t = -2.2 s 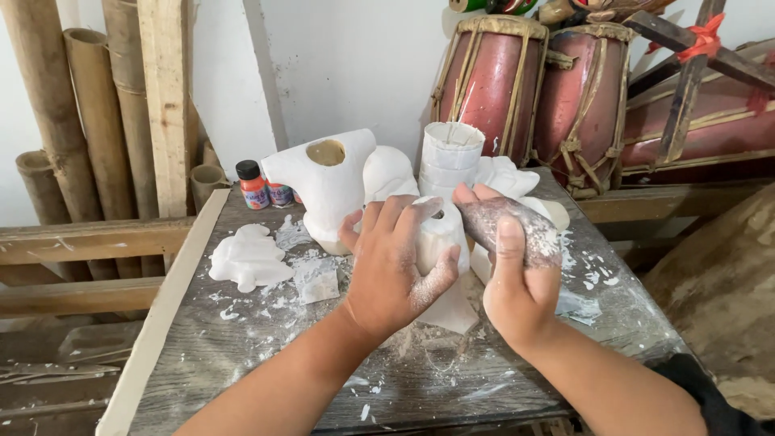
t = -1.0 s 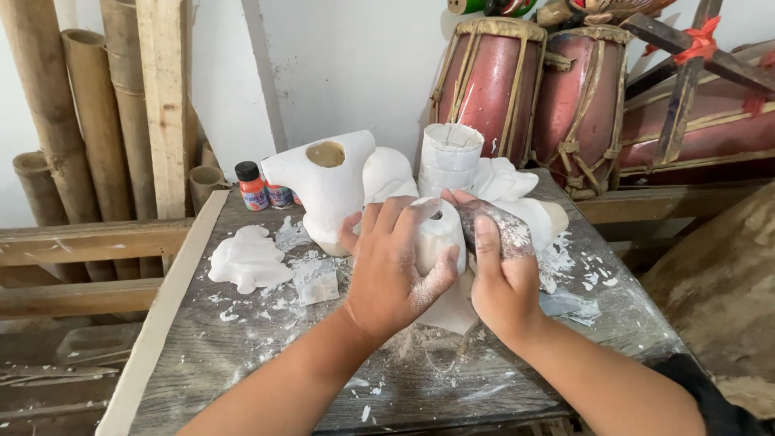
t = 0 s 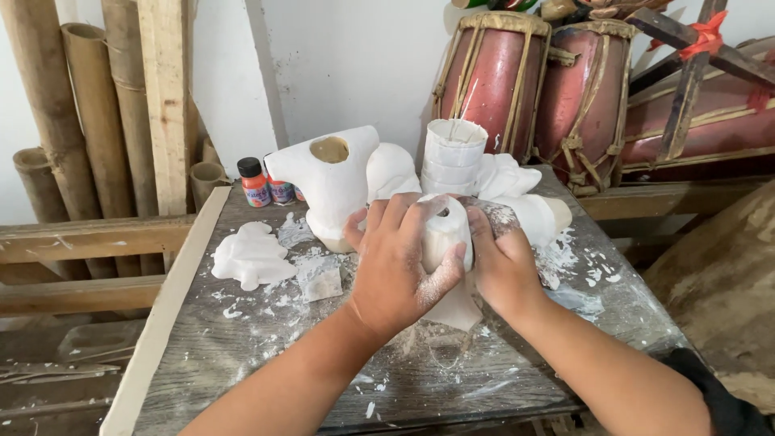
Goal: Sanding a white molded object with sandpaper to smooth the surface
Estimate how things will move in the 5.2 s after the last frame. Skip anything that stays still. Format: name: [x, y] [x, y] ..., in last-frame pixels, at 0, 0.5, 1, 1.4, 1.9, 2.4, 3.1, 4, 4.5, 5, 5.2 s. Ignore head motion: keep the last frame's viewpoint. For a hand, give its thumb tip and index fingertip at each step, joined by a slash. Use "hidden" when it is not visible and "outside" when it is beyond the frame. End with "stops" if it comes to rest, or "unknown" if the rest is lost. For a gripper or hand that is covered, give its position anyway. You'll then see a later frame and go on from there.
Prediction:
dusty reddish-brown sandpaper: [489, 219] [490, 219] [506, 220] [490, 217] [499, 221] [508, 219] [491, 217] [492, 214] [494, 195] [500, 193] [503, 193]
left hand: [462, 255]/[439, 212] [462, 256]/[439, 210] [461, 254]/[438, 210] [465, 254]/[442, 209] [462, 251]/[438, 208] [465, 256]/[441, 210] [461, 253]/[437, 207] [461, 250]/[435, 207] [479, 271]/[433, 192] [469, 258]/[423, 182] [449, 242]/[413, 186]
right hand: [464, 199]/[440, 230] [473, 209]/[446, 201] [490, 211]/[455, 192] [473, 208]/[448, 193] [482, 213]/[453, 190] [494, 210]/[465, 185] [475, 205]/[449, 191] [478, 204]/[450, 190] [483, 183]/[450, 184] [496, 181]/[471, 166] [498, 180]/[473, 161]

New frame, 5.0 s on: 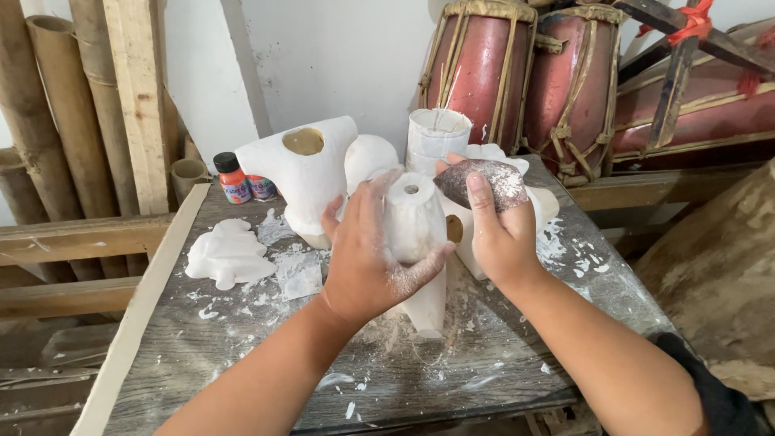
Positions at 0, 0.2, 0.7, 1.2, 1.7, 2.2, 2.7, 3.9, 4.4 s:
dusty reddish-brown sandpaper: [481, 184] [484, 184] [484, 185] [478, 185] [478, 184] [480, 180] [478, 185] [460, 204] [467, 213]
left hand: [450, 253]/[399, 174] [428, 236]/[390, 178] [412, 236]/[384, 173] [420, 225]/[391, 173] [462, 266]/[412, 176] [456, 258]/[399, 180] [427, 238]/[407, 180] [437, 227]/[396, 195] [436, 231]/[395, 192]
right hand: [476, 171]/[451, 156] [478, 170]/[453, 150] [478, 174]/[452, 155] [473, 174]/[448, 154] [474, 176]/[455, 157] [478, 176]/[461, 148] [471, 182]/[454, 153] [439, 196]/[443, 235] [440, 193]/[441, 239]

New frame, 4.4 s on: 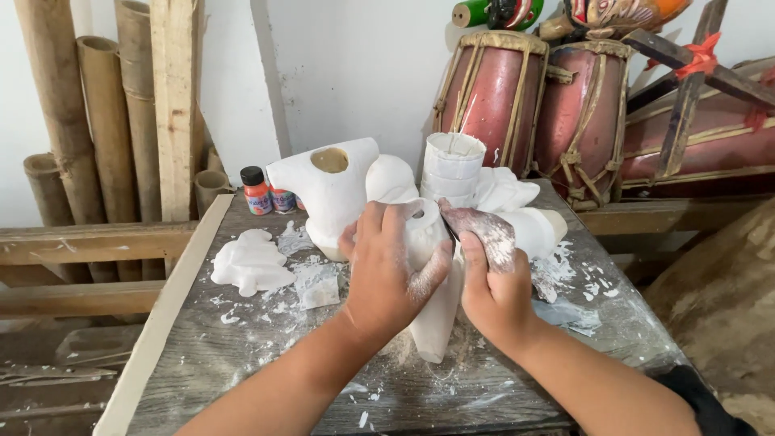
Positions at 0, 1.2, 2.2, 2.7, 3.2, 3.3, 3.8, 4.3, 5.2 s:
dusty reddish-brown sandpaper: [482, 233] [472, 219] [476, 236] [472, 236] [470, 239] [470, 233] [470, 237] [471, 239] [469, 251]
left hand: [452, 249]/[414, 210] [441, 244]/[407, 204] [444, 248]/[418, 213] [444, 247]/[409, 210] [444, 246]/[410, 211] [440, 243]/[408, 208] [438, 241]/[413, 210] [434, 239]/[403, 211] [427, 233]/[396, 200]
right hand: [457, 213]/[456, 256] [460, 202]/[458, 253] [460, 243]/[449, 260] [458, 229]/[450, 269] [457, 229]/[450, 252] [458, 237]/[452, 246] [454, 250]/[441, 259] [454, 250]/[448, 220] [455, 262]/[442, 226]

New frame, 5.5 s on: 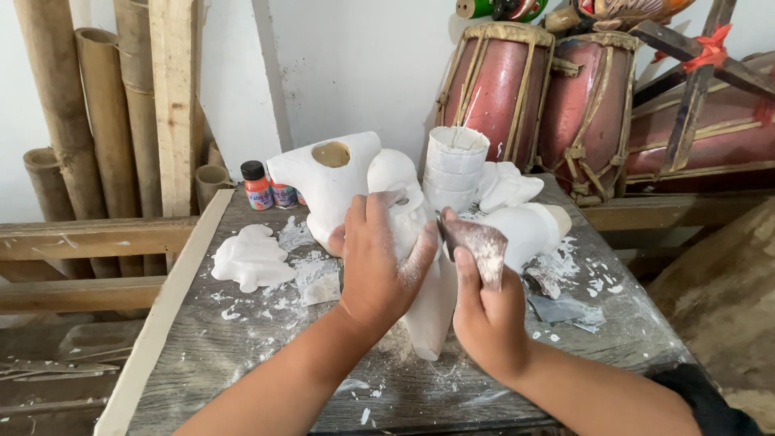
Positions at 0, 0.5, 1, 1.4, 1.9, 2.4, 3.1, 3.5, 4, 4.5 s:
white molded puppet torso: [420, 270] [425, 270] [446, 274] [451, 268] [439, 253] [435, 250] [436, 252] [446, 255] [447, 261] [446, 262]
dusty reddish-brown sandpaper: [476, 246] [520, 199] [522, 188] [521, 189] [494, 220] [491, 239] [486, 238] [489, 222] [478, 242] [482, 232]
left hand: [431, 227]/[400, 202] [426, 238]/[408, 200] [478, 281]/[426, 203] [481, 271]/[428, 216] [447, 242]/[417, 195] [469, 259]/[421, 201] [467, 262]/[426, 203] [479, 284]/[441, 213] [478, 289]/[437, 221] [483, 292]/[440, 221]
right hand: [463, 256]/[450, 220] [537, 193]/[537, 187] [531, 192]/[536, 215] [527, 172]/[515, 196] [483, 233]/[477, 260] [483, 243]/[479, 267] [479, 228]/[478, 249] [478, 251]/[485, 274] [474, 257]/[479, 277] [465, 241]/[465, 260]

